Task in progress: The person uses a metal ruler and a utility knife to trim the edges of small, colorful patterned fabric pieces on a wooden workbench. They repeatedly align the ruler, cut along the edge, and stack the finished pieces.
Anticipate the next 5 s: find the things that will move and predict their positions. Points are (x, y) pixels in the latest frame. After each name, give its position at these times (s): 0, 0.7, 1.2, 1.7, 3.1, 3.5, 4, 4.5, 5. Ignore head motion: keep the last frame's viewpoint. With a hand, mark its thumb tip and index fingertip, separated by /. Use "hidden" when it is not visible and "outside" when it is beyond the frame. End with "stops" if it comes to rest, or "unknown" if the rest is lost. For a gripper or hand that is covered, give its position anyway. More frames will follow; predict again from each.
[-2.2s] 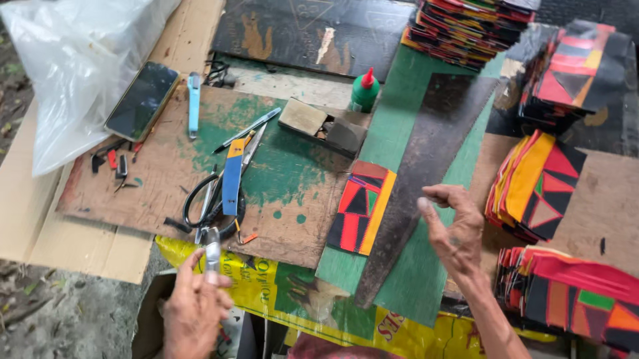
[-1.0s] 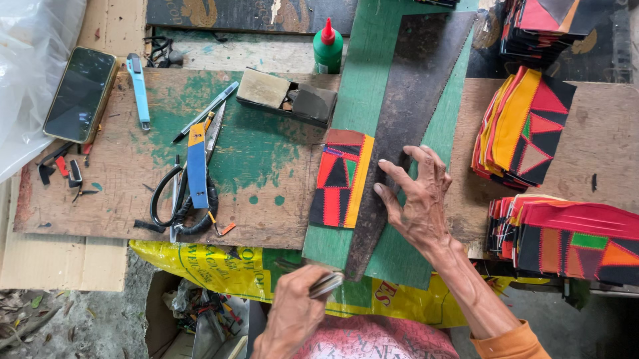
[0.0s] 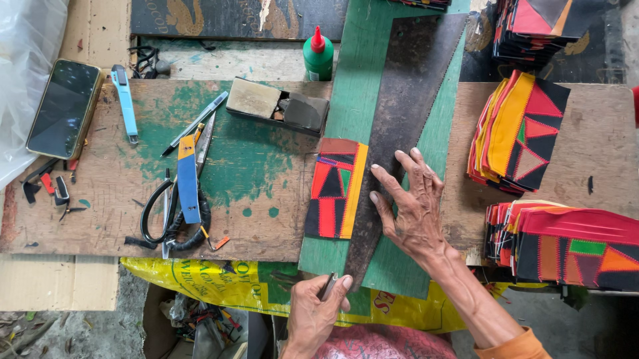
slim silver utility knife: (329, 286) (328, 287) (327, 286) (278, 306) (313, 224) (336, 207) (338, 206) stops
dark metal saw blade: (403, 131) (402, 130) (401, 130) (402, 129) (400, 120) (401, 113) stops
left hand: (349, 278)/(344, 301) (347, 278)/(340, 304) (347, 278)/(343, 302) (304, 283)/(302, 247) (330, 205)/(330, 191) (351, 185)/(348, 174) (353, 185)/(349, 176) stops
right hand: (375, 197)/(376, 170) (373, 203)/(374, 170) (371, 203)/(374, 167) (361, 224)/(374, 166) stops

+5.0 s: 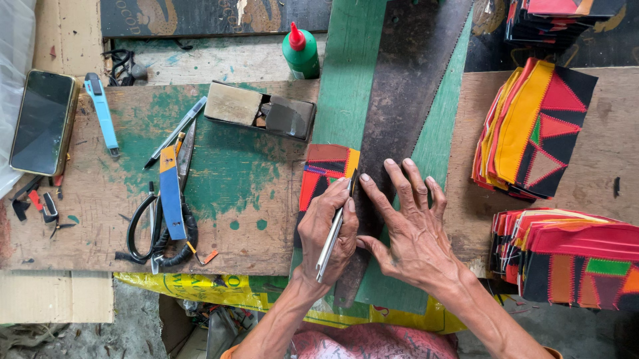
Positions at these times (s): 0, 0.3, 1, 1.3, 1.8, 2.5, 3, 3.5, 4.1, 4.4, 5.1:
slim silver utility knife: (335, 227) (338, 224) (344, 232) (339, 271) (336, 302) (332, 300) (319, 296) (328, 223) (334, 223) (342, 224) (340, 257)
left hand: (351, 202)/(344, 192) (354, 198)/(349, 183) (358, 207)/(353, 193) (351, 238)/(350, 223) (347, 275)/(341, 258) (345, 273)/(340, 258) (341, 261)/(339, 254) (344, 201)/(340, 189) (348, 199)/(344, 190) (357, 201)/(350, 191) (352, 227)/(349, 213)

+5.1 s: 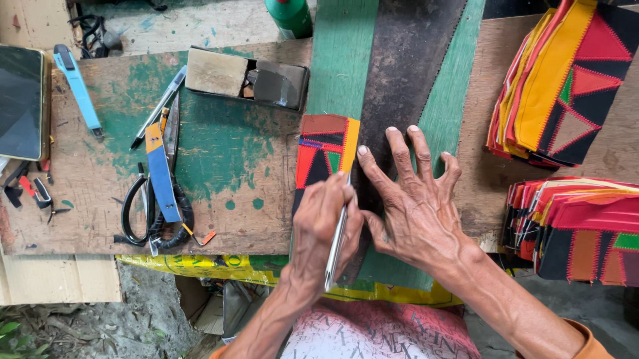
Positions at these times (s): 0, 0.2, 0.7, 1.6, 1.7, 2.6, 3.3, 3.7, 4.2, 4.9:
slim silver utility knife: (338, 235) (336, 268) (336, 278) (309, 273) (321, 216) (344, 207) (343, 211) (341, 223) (317, 245) (335, 274)
left hand: (351, 202)/(347, 188) (350, 234)/(343, 219) (346, 246)/(340, 233) (328, 237)/(324, 230) (337, 194)/(332, 185) (356, 177)/(350, 168) (356, 186)/(352, 170) (354, 195)/(349, 182) (341, 225)/(334, 216) (348, 243)/(341, 235)

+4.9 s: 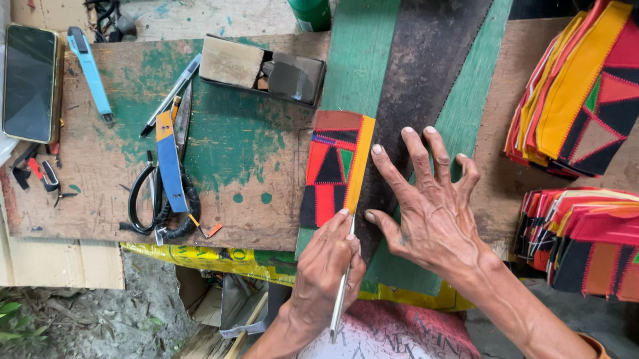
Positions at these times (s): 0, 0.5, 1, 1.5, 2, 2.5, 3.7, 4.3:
slim silver utility knife: (342, 280) (342, 281) (310, 242) (342, 206) (347, 205) (357, 209) (351, 206) (360, 208)
left hand: (356, 249)/(351, 241) (357, 252)/(352, 244) (333, 208)/(328, 203) (359, 179)/(354, 172) (365, 178)/(360, 169) (374, 178)/(370, 170) (365, 183)/(362, 175) (374, 180)/(371, 170)

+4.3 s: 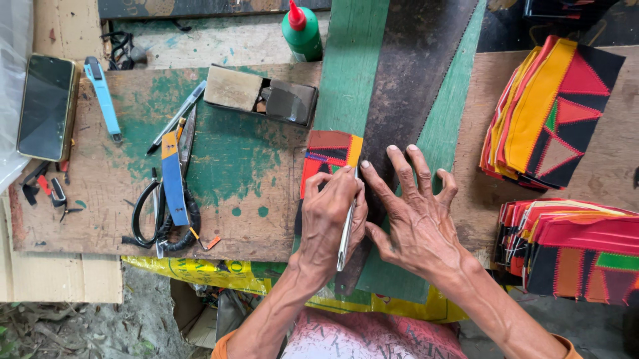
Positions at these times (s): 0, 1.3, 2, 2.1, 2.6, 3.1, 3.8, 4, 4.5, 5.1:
slim silver utility knife: (348, 221) (252, 291) (268, 279) (276, 276) (312, 247) (318, 250) (321, 253) (323, 252) (325, 255) (328, 255)
dark metal saw blade: (398, 118) (427, 126) stops
colorful patchwork fabric piece: (329, 167) (329, 197) (339, 227) (337, 230) (350, 225) (354, 223) stops
left hand: (361, 195)/(358, 186) (268, 267)/(275, 251) (284, 258)/(285, 236) (292, 253)/(293, 234) (325, 230)/(323, 215) (331, 231)/(327, 215) (335, 232)/(330, 215) (336, 232)/(331, 217) (337, 232)/(334, 216) (338, 227)/(335, 218)
right hand: (366, 229)/(365, 166) (348, 190)/(356, 132) (350, 216)/(354, 160) (348, 217)/(351, 165) (374, 190)/(370, 174) (377, 189)/(361, 173) (375, 190)/(362, 173) (375, 191)/(361, 172) (374, 192)/(359, 173) (381, 191)/(350, 173)

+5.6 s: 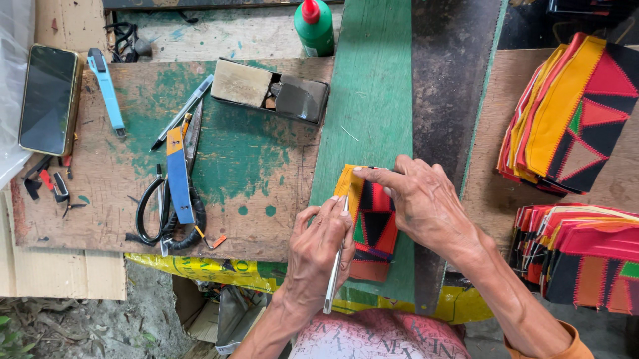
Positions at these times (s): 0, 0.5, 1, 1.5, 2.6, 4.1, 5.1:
slim silver utility knife: (336, 255) (333, 265) (329, 246) (332, 252) (341, 256) (333, 249) (337, 232)

